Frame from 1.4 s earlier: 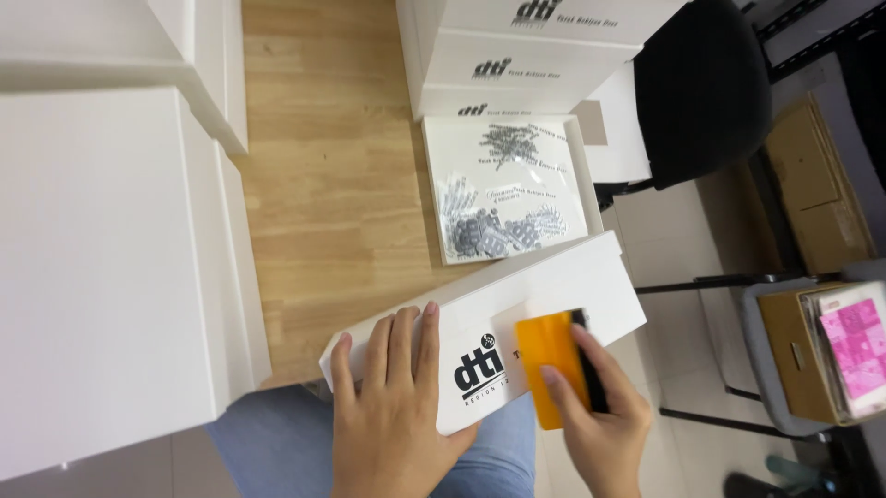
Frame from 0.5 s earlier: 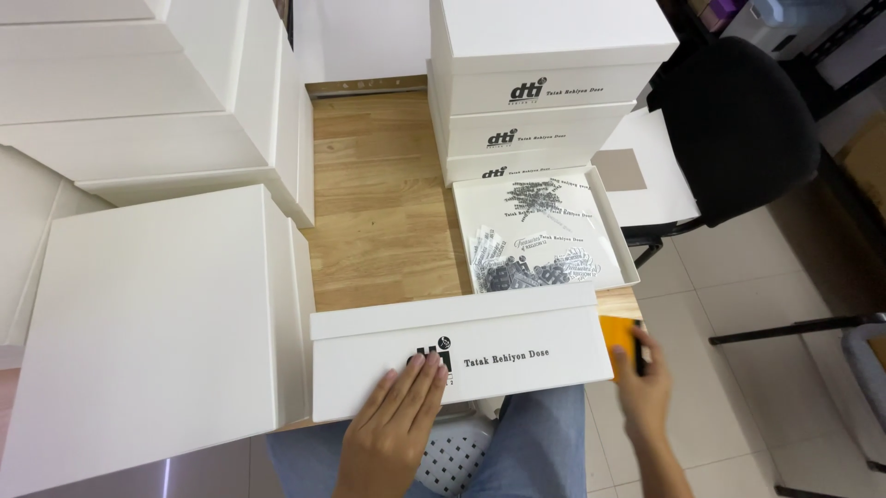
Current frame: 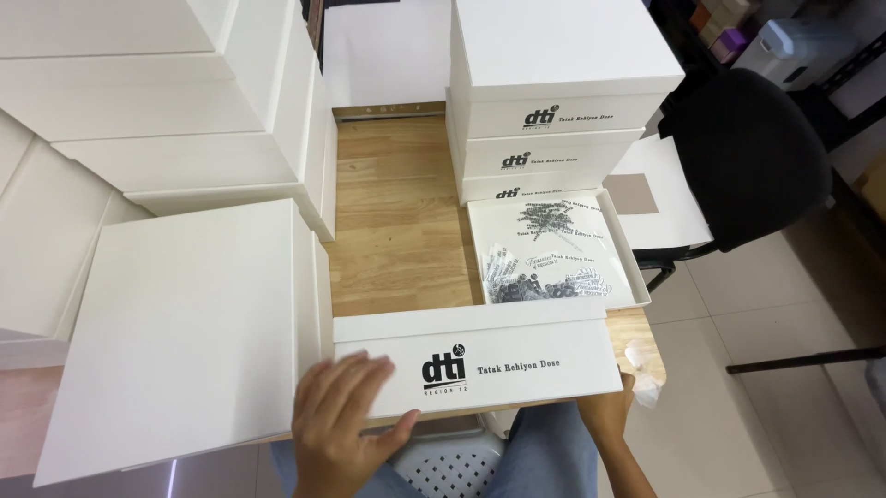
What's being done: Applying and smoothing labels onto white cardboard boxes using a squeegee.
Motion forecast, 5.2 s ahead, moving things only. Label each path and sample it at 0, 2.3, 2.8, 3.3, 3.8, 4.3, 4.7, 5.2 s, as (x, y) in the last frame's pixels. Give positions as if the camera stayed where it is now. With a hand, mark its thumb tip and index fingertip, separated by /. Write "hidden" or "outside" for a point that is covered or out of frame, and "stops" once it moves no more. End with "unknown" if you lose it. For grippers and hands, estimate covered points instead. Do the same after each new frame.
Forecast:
white lidded box with dti label: (475, 360) (443, 333) (447, 349) (467, 368) (473, 385) (456, 394) (448, 392) (436, 378)
right hand: (590, 385)/(585, 383) (511, 331)/(510, 295) (513, 337)/(510, 298) (515, 347)/(512, 315) (522, 364)/(517, 329) (495, 424)/(498, 425) (487, 422)/(495, 429) (486, 424)/(489, 426)

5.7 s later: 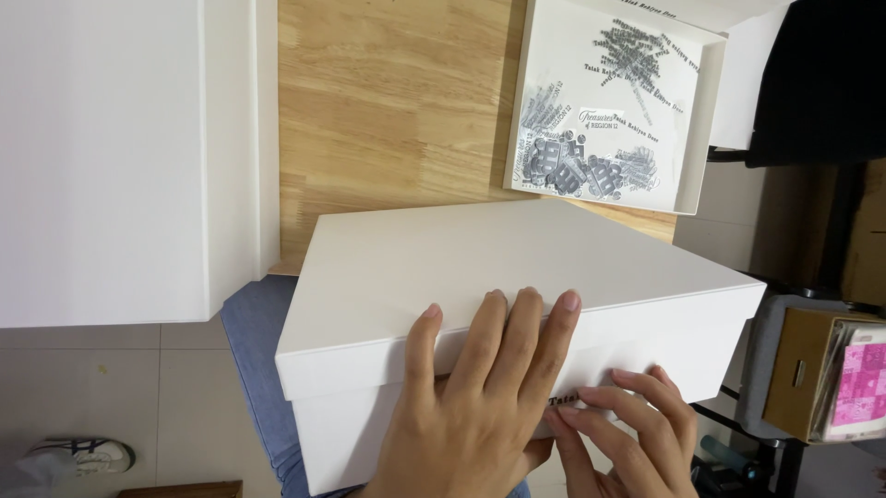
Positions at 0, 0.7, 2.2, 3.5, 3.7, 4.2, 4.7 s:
left hand: (550, 371)/(569, 291) (545, 374)/(568, 294) (552, 376)/(566, 296) (551, 370)/(568, 293) (544, 372)/(569, 294) (546, 384)/(567, 294) (544, 391)/(568, 291)
right hand: (552, 402)/(567, 414) (548, 403)/(558, 408) (569, 405)/(569, 406) (544, 413)/(585, 403) (550, 400)/(572, 401) (570, 403)/(570, 402) (576, 402)/(570, 399)

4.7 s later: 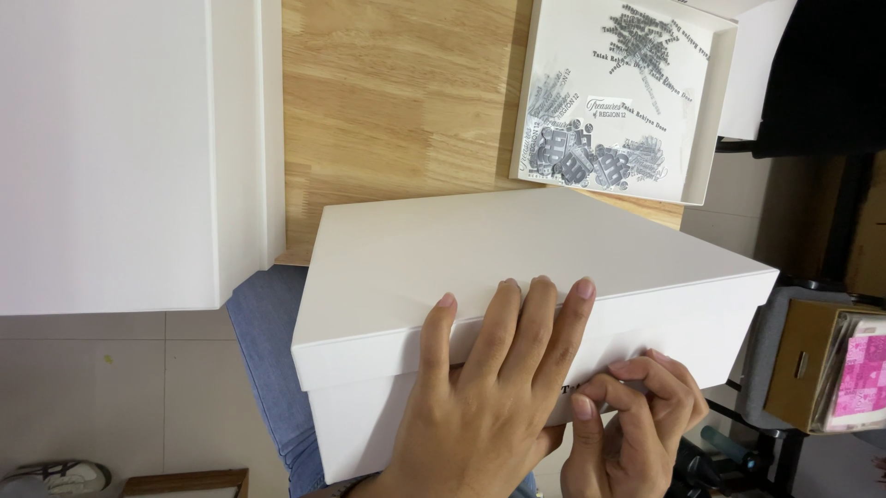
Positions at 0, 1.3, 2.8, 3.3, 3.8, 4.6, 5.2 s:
clear label transfer film: (576, 389) (579, 388) (589, 386) (592, 385) (597, 384) stops
right hand: (587, 391)/(581, 389) (592, 392)/(586, 392) (602, 388)/(597, 388) (603, 389)/(597, 391) (606, 389)/(598, 391) (608, 390)/(601, 389) (612, 391)/(606, 390)

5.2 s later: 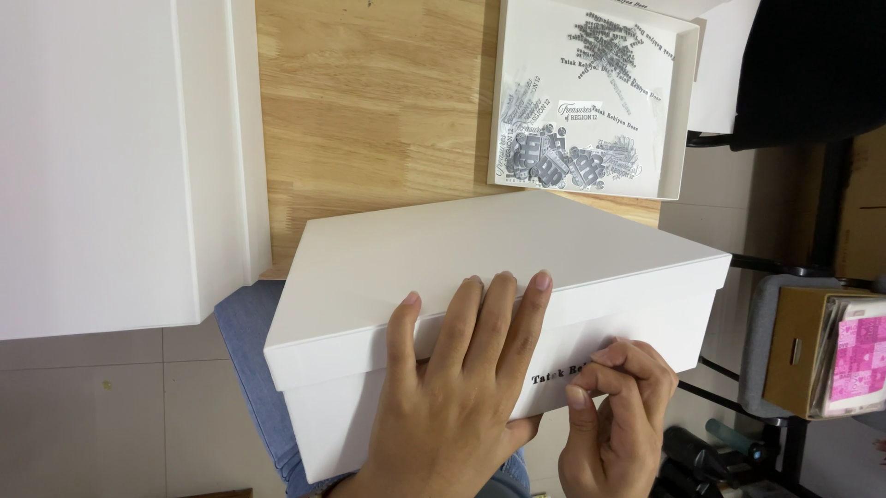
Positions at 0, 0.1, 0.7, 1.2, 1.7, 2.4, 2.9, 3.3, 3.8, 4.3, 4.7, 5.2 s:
left hand: (519, 389)/(538, 272) (530, 396)/(539, 273) (555, 375)/(542, 279) (556, 378)/(543, 279) (545, 372)/(537, 279) (538, 368)/(536, 273) stops
right hand: (580, 383)/(576, 382) (580, 383)/(576, 381) (578, 396)/(570, 384) (562, 395)/(571, 378) (573, 378)/(566, 378) (579, 376)/(569, 377) (582, 377)/(572, 379) (589, 379)/(577, 378) (591, 377)/(583, 372) (590, 360)/(586, 365) stops

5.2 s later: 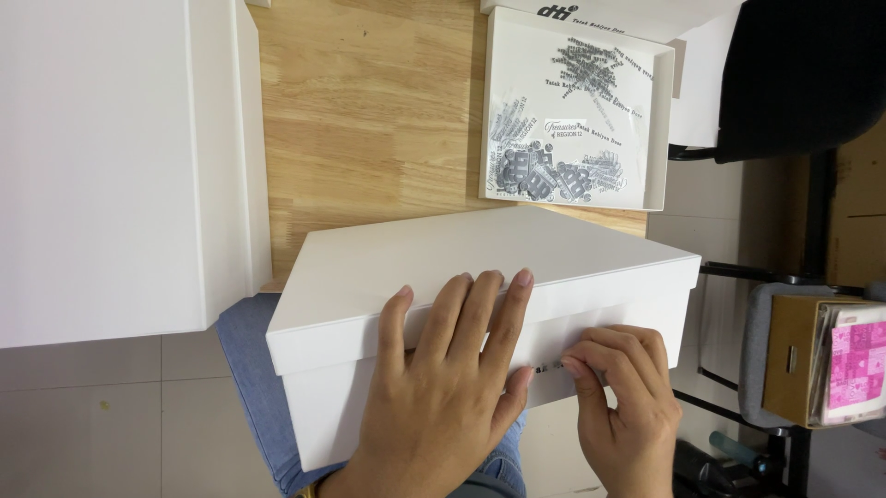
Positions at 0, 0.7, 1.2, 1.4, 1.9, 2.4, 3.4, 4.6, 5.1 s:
clear label transfer film: (563, 361) (564, 361) (566, 361) (566, 360) (570, 363) (572, 364) (576, 366) stops
right hand: (577, 351)/(570, 359) (581, 350)/(571, 360) (584, 352)/(576, 362) (583, 353)/(577, 364) (585, 361)/(579, 370) (586, 366)/(579, 373) (585, 368)/(580, 377) stops

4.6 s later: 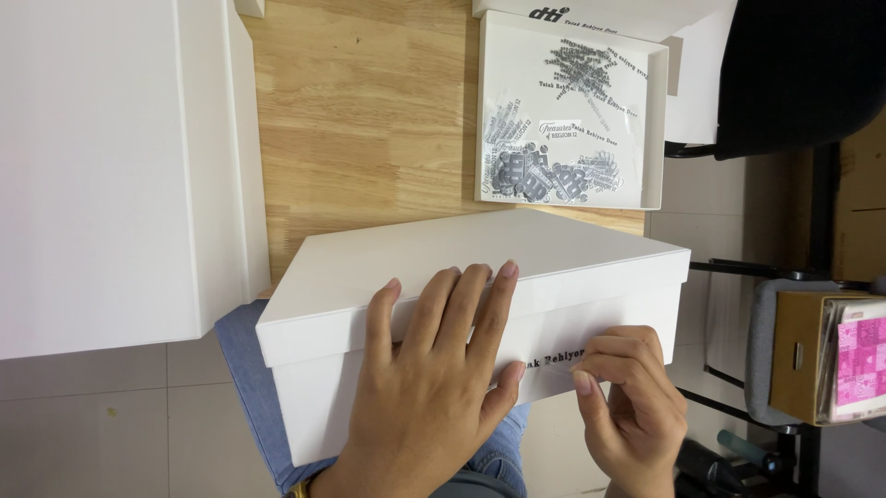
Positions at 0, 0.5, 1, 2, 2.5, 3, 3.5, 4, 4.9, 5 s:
clear label transfer film: (573, 367) (576, 368) (577, 368) (581, 372) (583, 371) (584, 371) (585, 370) (587, 368) (592, 372) (593, 371)
right hand: (583, 368)/(578, 378) (584, 369)/(580, 379) (586, 370)/(581, 379) (593, 373)/(589, 383) (596, 372)/(592, 384) (598, 373)/(593, 383) (600, 373)/(594, 383) (601, 371)/(595, 382) (607, 371)/(601, 383) (611, 372)/(602, 385)

